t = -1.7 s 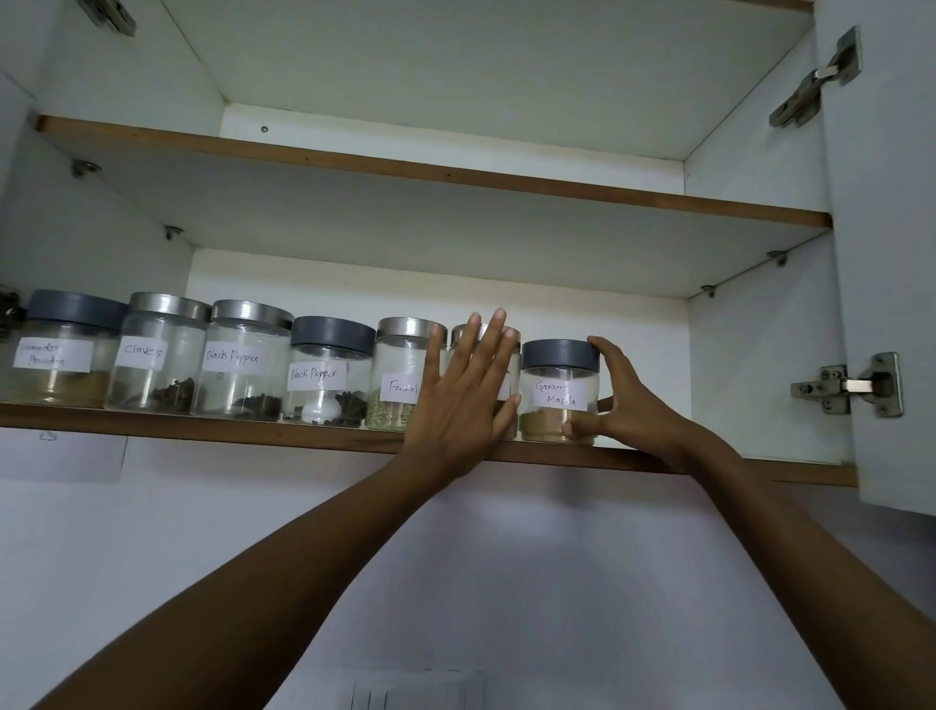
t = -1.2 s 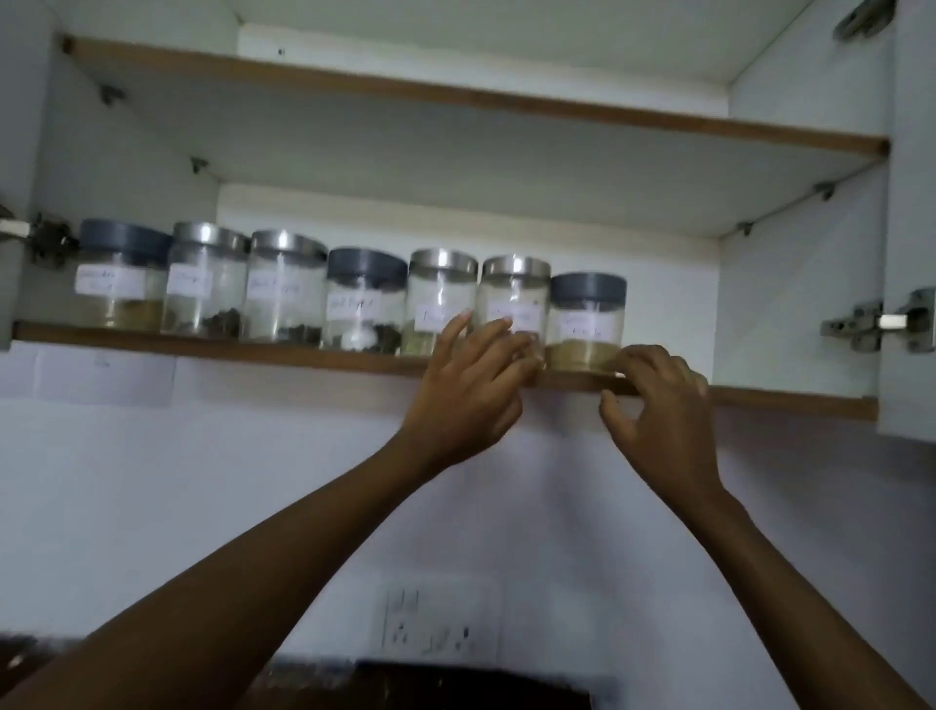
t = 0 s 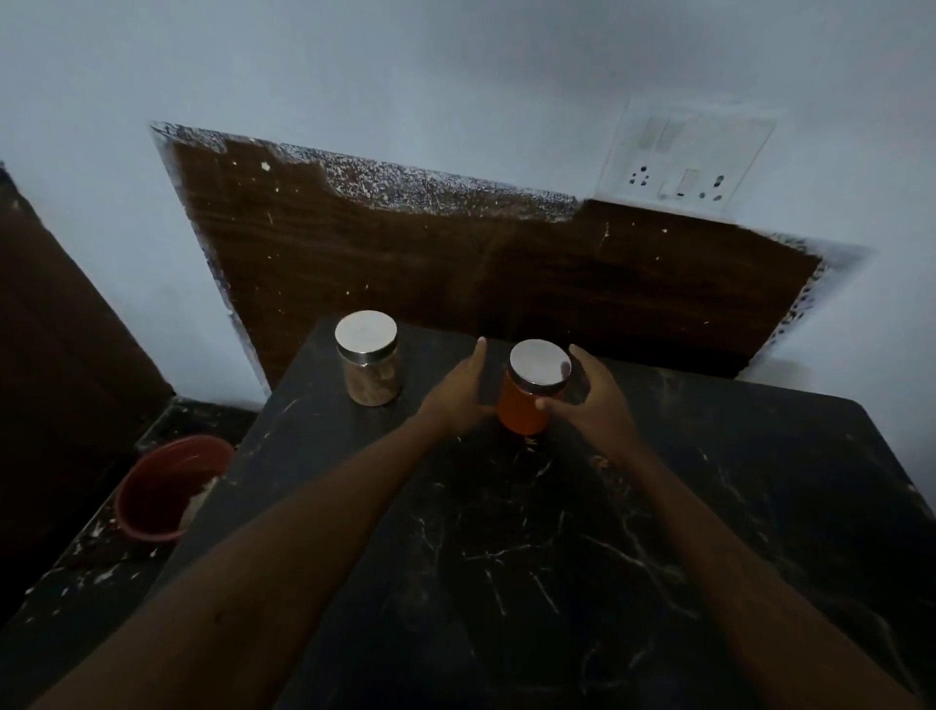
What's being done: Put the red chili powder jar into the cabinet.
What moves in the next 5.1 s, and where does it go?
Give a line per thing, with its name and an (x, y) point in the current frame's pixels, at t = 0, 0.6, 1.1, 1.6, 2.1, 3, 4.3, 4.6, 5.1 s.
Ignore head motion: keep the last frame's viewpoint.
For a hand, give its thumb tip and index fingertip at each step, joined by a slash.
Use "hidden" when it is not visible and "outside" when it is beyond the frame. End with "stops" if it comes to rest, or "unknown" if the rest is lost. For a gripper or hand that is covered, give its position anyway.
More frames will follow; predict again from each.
red chilli powder jar with steel lid: (531, 389) (565, 345) (847, 176) outside hidden hidden outside hidden hidden
left hand: (498, 409)/(479, 333) (536, 390)/(528, 286) (746, 324)/outside unknown
right hand: (536, 402)/(571, 346) (570, 336)/(597, 287) (927, 38)/outside unknown

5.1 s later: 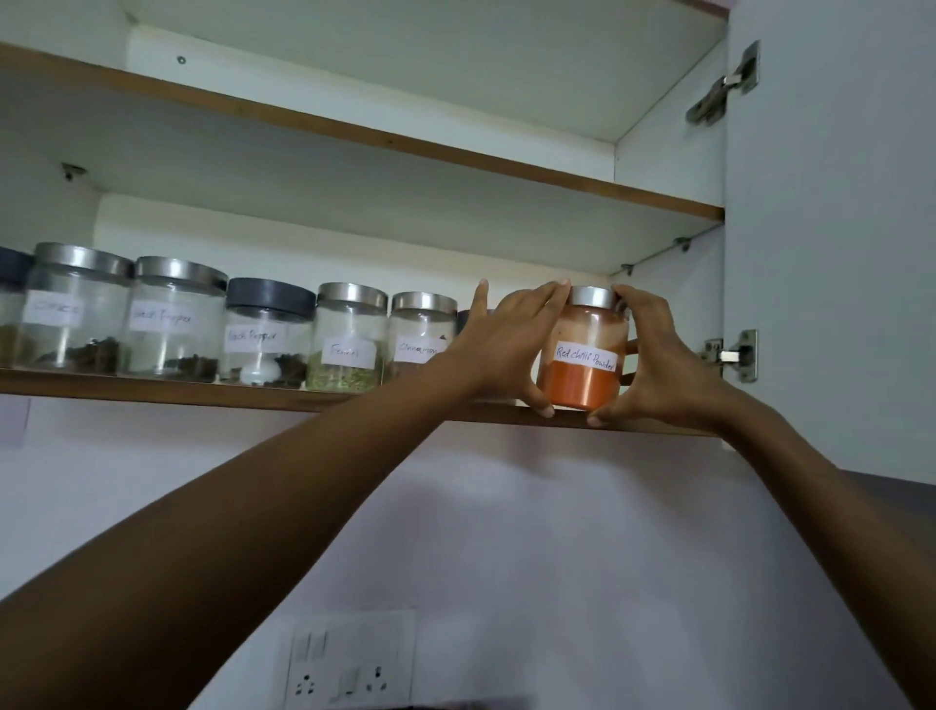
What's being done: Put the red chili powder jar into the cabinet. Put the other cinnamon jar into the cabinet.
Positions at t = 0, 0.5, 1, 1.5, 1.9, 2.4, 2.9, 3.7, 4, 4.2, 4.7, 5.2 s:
red chilli powder jar with steel lid: (584, 348) (565, 359) (555, 361) stops
left hand: (557, 410)/(565, 277) (529, 386)/(522, 324) (533, 397)/(522, 334) (444, 544)/(466, 511) outside outside outside outside outside/(45, 709) outside outside outside
right hand: (585, 418)/(607, 287) (574, 415)/(581, 309) (565, 398)/(569, 310) (489, 520)/(477, 514) outside outside outside outside outside/(170, 692) outside/(184, 693) outside/(193, 692) outside

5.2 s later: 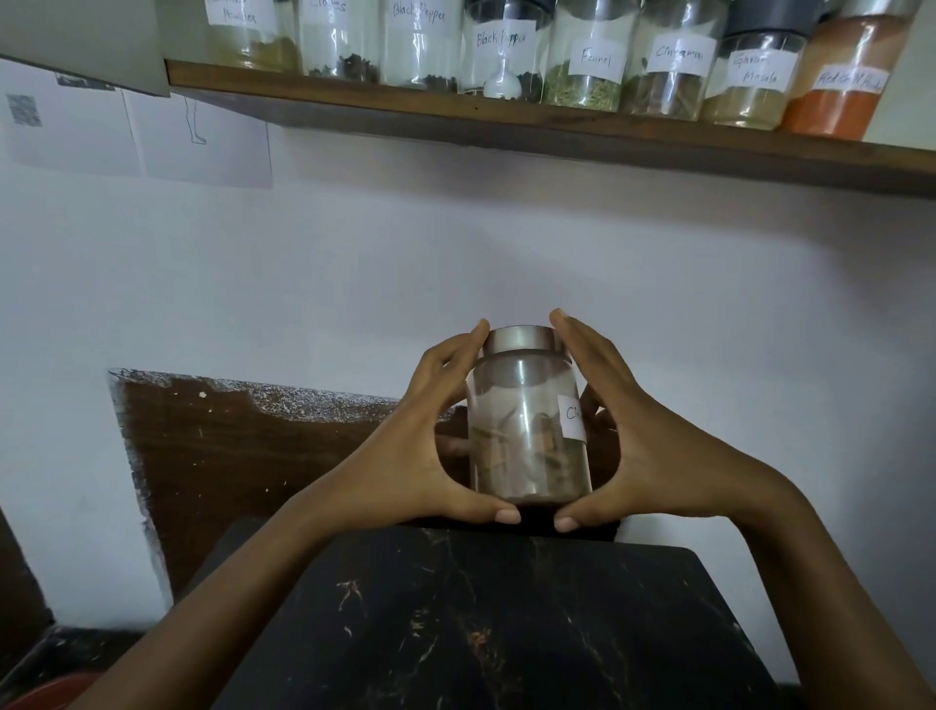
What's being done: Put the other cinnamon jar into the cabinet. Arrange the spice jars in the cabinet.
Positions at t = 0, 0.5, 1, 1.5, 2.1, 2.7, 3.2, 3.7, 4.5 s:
cinnamon jar with steel lid: (528, 417) (531, 416) (571, 410) (721, 304) outside outside outside outside outside
left hand: (516, 513)/(489, 320) (530, 518)/(504, 311) (542, 521)/(525, 310) (656, 423)/(675, 190) outside (891, 117)/outside (900, 116)/(922, 20) (887, 115)/(917, 36) (513, 98)/(510, 105)
right hand: (550, 526)/(555, 314) (561, 528)/(561, 306) (595, 528)/(601, 305) (700, 441)/(761, 197) outside (935, 156)/outside (913, 130)/outside (922, 115)/outside (651, 92)/(640, 101)

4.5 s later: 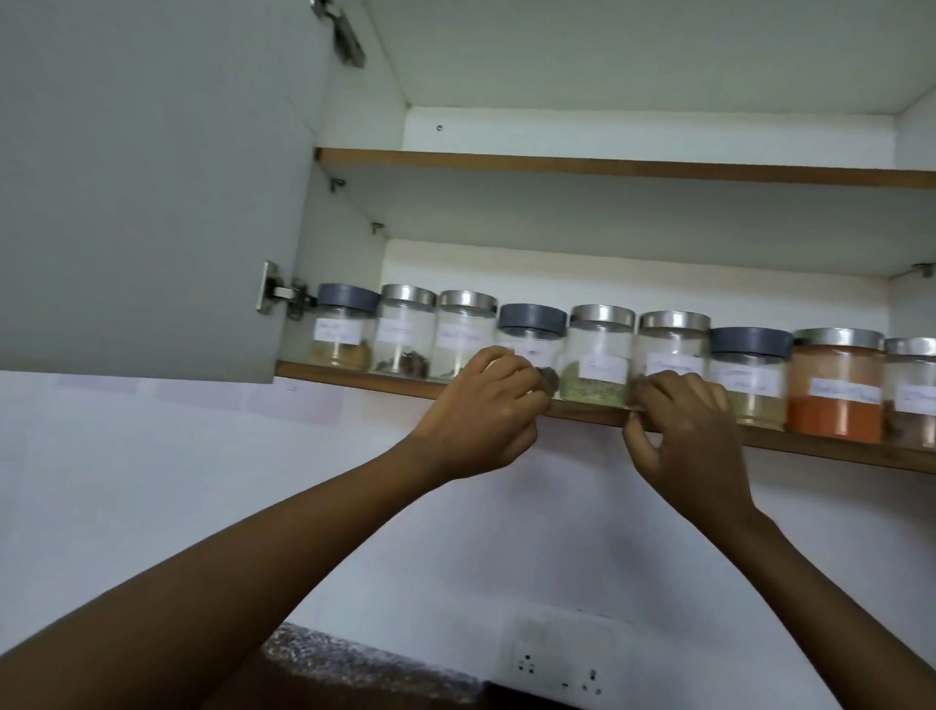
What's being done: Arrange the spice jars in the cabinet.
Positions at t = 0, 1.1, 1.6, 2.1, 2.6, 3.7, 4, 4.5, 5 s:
coriander powder jar with grey lid: (344, 328) (348, 330) (356, 331) (378, 342) (388, 346) (377, 335) stops
cloves jar with steel lid: (404, 332) (390, 330) (399, 332) (416, 346) (422, 349) (409, 351) stops
left hand: (525, 408)/(524, 409) (322, 351)/(334, 258) (336, 346)/(346, 286) (362, 340)/(373, 297) (374, 330)/(384, 305) (362, 309)/(372, 309) (390, 284)/(393, 280) (452, 367)/(453, 277) (451, 373)/(464, 292)
right hand: (643, 410)/(637, 412) (380, 350)/(400, 251) (385, 356)/(399, 287) (410, 350)/(408, 306) (417, 342)/(417, 310) (387, 323)/(384, 314) (428, 292)/(421, 290) (515, 359)/(530, 283) (529, 375)/(536, 317)

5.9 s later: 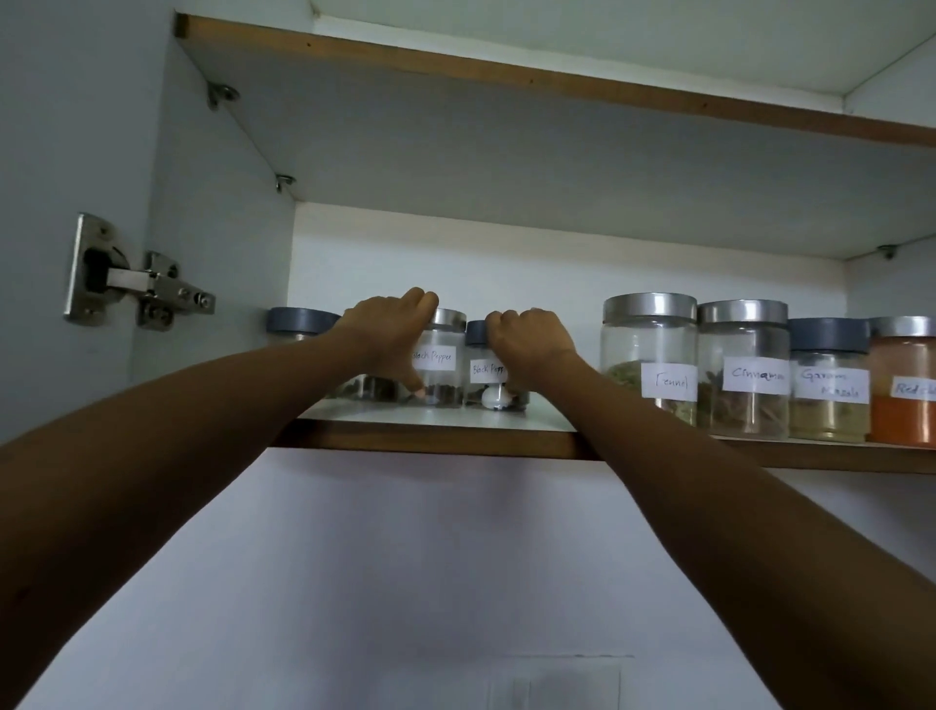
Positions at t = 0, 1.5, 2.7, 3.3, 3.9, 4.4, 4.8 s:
fennel jar with steel lid: (649, 360) (649, 360) (649, 360) (656, 366) (596, 367) (565, 368) (562, 369)
cinnamon jar with steel lid: (743, 369) (743, 369) (743, 369) (730, 368) (651, 370) (614, 371) (608, 372)
left hand: (423, 397)/(423, 318) (437, 372)/(428, 303) (659, 387)/(661, 259) (649, 414)/(655, 288) (581, 399)/(592, 310) (544, 394)/(561, 321) (561, 386)/(557, 310)
right hand: (515, 358)/(503, 321) (508, 370)/(497, 324) (779, 408)/(778, 282) (748, 411)/(732, 306) (666, 396)/(658, 313) (626, 391)/(618, 319) (619, 390)/(608, 322)

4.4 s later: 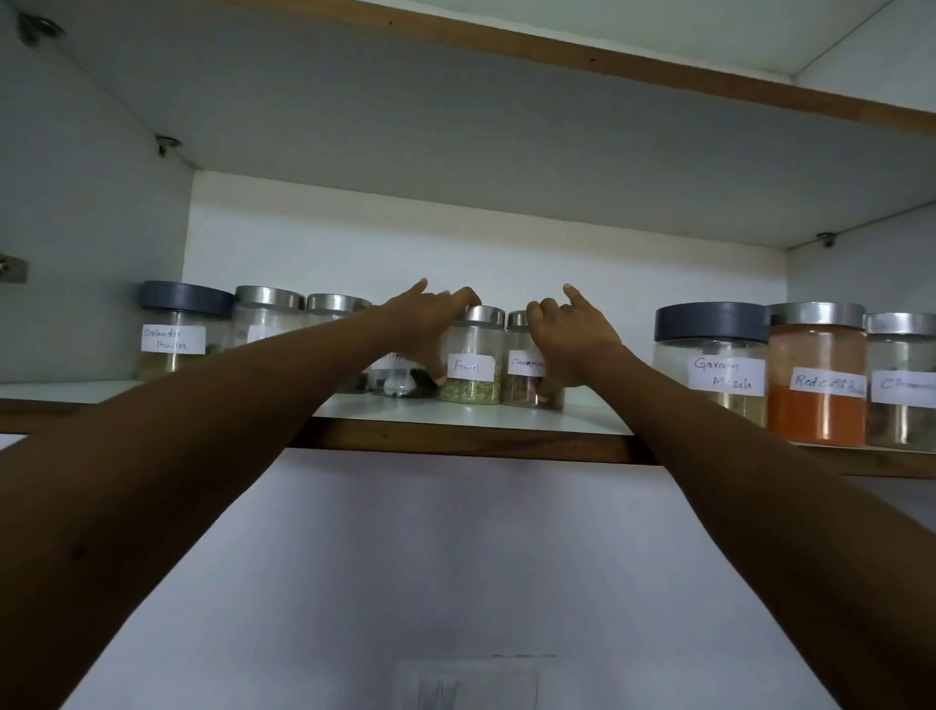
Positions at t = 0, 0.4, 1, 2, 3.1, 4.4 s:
garam masala jar with grey lid: (712, 366) (712, 366) (712, 366) (728, 371) (629, 369) (604, 371)
red chilli powder jar with steel lid: (816, 373) (816, 373) (816, 373) (803, 372) (691, 370) (653, 372)
left hand: (448, 384)/(473, 305) (470, 375)/(473, 294) (464, 315)/(446, 294) (714, 402)/(730, 286) (618, 400)/(629, 321) (614, 379)/(615, 291)
right hand: (539, 382)/(534, 304) (534, 380)/(525, 307) (585, 332)/(578, 326) (837, 403)/(812, 292) (708, 389)/(692, 312) (665, 374)/(662, 305)

